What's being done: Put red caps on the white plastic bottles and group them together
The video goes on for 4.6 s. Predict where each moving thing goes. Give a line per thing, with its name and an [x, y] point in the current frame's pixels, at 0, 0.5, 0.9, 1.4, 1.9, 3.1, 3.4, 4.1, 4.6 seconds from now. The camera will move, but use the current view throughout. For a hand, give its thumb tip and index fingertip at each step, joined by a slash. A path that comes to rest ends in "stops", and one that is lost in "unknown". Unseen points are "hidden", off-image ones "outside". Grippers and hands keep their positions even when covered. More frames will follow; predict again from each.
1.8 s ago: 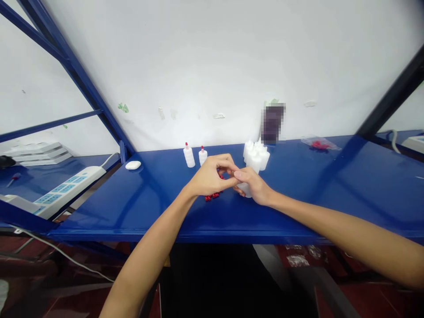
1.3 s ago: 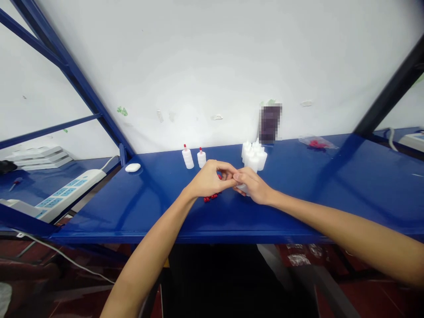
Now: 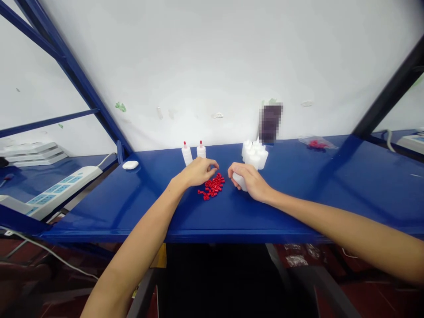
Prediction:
white plastic bottle: [239, 181] [238, 182] [231, 175] [223, 168] [216, 161] [214, 156] [192, 170] hidden hidden
left hand: [215, 170]/[219, 172] [214, 172]/[220, 174] [173, 141]/[174, 138] [180, 155]/[180, 155] [182, 141]/[182, 139] [209, 152]/[208, 154] [190, 165]/[188, 167] [207, 170]/[207, 170] [213, 168]/[215, 161]
right hand: [232, 167]/[231, 179] [230, 167]/[231, 181] [214, 158]/[220, 170] [202, 163]/[205, 161] [209, 161]/[216, 169] [224, 153]/[222, 164] [223, 160]/[222, 167] [225, 177]/[218, 176] [215, 163]/[214, 166]

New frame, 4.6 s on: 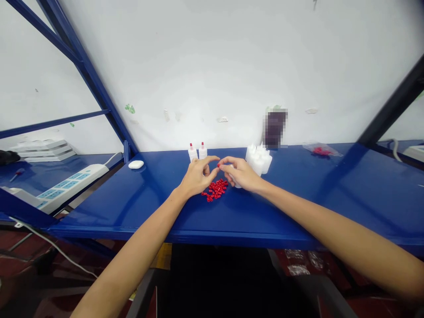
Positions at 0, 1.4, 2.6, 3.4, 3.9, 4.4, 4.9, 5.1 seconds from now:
small red cap: [219, 165] [195, 160] hidden hidden hidden hidden hidden [194, 161]
left hand: [218, 170]/[220, 163] [194, 158]/[192, 160] [201, 164]/[202, 166] [203, 166]/[204, 167] [203, 165]/[204, 167] [203, 166]/[204, 167] [215, 171]/[218, 162] [219, 169]/[222, 165]
right hand: [219, 166]/[218, 168] [228, 173]/[222, 171] [228, 181]/[225, 182] [226, 178]/[226, 181] [227, 176]/[225, 179] [226, 180]/[224, 180] [220, 166]/[220, 169] [220, 165]/[218, 169]

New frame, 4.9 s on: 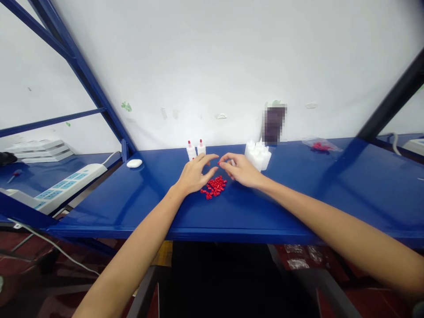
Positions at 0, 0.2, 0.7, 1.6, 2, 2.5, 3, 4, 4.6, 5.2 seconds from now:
left hand: [214, 168]/[217, 159] [218, 167]/[221, 162] [223, 172]/[226, 172] [199, 153]/[200, 155] [193, 157]/[191, 157] [190, 155]/[188, 148] [197, 159]/[200, 158] [206, 177]/[224, 178] [213, 176]/[223, 179] [214, 172]/[218, 173]
right hand: [219, 164]/[219, 166] [218, 163]/[216, 166] [224, 171]/[216, 161] [222, 163]/[220, 155] [222, 170]/[224, 166] [267, 143]/[262, 135] [256, 151]/[248, 147] [262, 149]/[255, 146] [263, 148]/[257, 144] [258, 151]/[254, 148]

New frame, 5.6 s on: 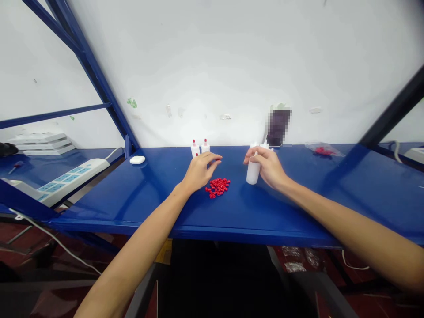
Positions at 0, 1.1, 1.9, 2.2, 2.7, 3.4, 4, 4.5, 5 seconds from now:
white plastic bottle: [253, 171] [253, 177] [247, 179] [247, 180] [246, 180] [242, 162] [239, 167] [241, 175] [244, 174]
left hand: [220, 161]/[222, 160] [258, 161]/[255, 146] [198, 142]/[198, 139] [197, 148]/[198, 146] [226, 173]/[227, 174] [228, 169]/[229, 169] [230, 163]/[233, 162] [230, 176]/[235, 174] [237, 178]/[241, 176]
right hand: [249, 160]/[247, 157] [251, 152]/[244, 165] [237, 168]/[238, 176] [239, 168]/[240, 178] [236, 171]/[236, 172] [231, 163]/[232, 167] [229, 165]/[238, 173] [231, 172]/[241, 181] [232, 171]/[240, 184]

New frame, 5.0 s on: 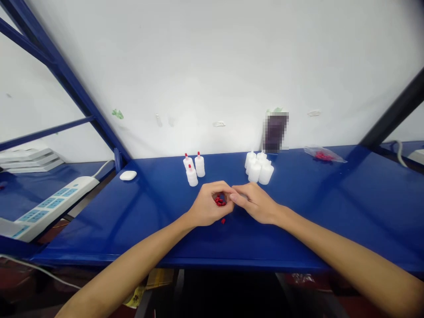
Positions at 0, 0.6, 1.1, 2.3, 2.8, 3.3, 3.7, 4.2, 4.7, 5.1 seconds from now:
white plastic bottle: [241, 196] [242, 197] hidden [241, 196] [242, 196] [243, 193] [242, 197] [242, 192] [219, 184] [204, 178]
small red cap: hidden hidden hidden hidden hidden hidden hidden [235, 183] [213, 178] [199, 175]
left hand: [234, 201]/[238, 199] [202, 166]/[203, 164] [188, 163]/[190, 158] [223, 194]/[225, 194] [224, 192]/[225, 193] [225, 176]/[223, 174] [236, 178]/[234, 174] [236, 184]/[237, 181] [241, 192]/[240, 191] [204, 176]/[205, 174]
right hand: [228, 194]/[238, 204] [233, 181]/[230, 190] [232, 186]/[233, 194] [228, 182]/[231, 195] [231, 177]/[236, 193] [235, 173]/[233, 191] [233, 177]/[232, 193] [235, 178]/[237, 197] [229, 186]/[232, 194] [226, 187]/[232, 187]

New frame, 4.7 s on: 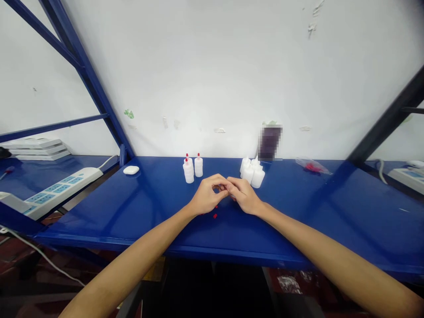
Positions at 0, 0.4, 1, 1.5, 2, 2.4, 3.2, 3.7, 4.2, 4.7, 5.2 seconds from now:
white plastic bottle: [215, 181] [203, 176] [201, 178] [199, 180] [199, 180] [199, 180] [199, 180] [199, 180] [199, 180] [209, 171] [200, 177]
small red cap: [210, 175] [199, 173] [198, 173] [198, 174] [198, 174] [198, 174] [198, 174] [198, 174] [198, 174] [202, 170] [201, 170]
left hand: [234, 190]/[234, 190] [203, 175]/[204, 173] [225, 190]/[224, 184] [221, 194]/[228, 193] [201, 171]/[205, 169] [201, 176]/[206, 173] [212, 190]/[213, 193] [220, 190]/[221, 190] [223, 197]/[227, 196] [205, 174]/[205, 172] [196, 172]/[198, 167]
right hand: [224, 184]/[226, 193] [222, 186]/[227, 187] [223, 191]/[221, 191] [220, 192]/[221, 194] [222, 183]/[220, 180] [223, 185]/[220, 183] [225, 190]/[218, 192] [225, 193]/[218, 188] [224, 195]/[216, 185] [235, 179]/[232, 174] [271, 160]/[271, 152]

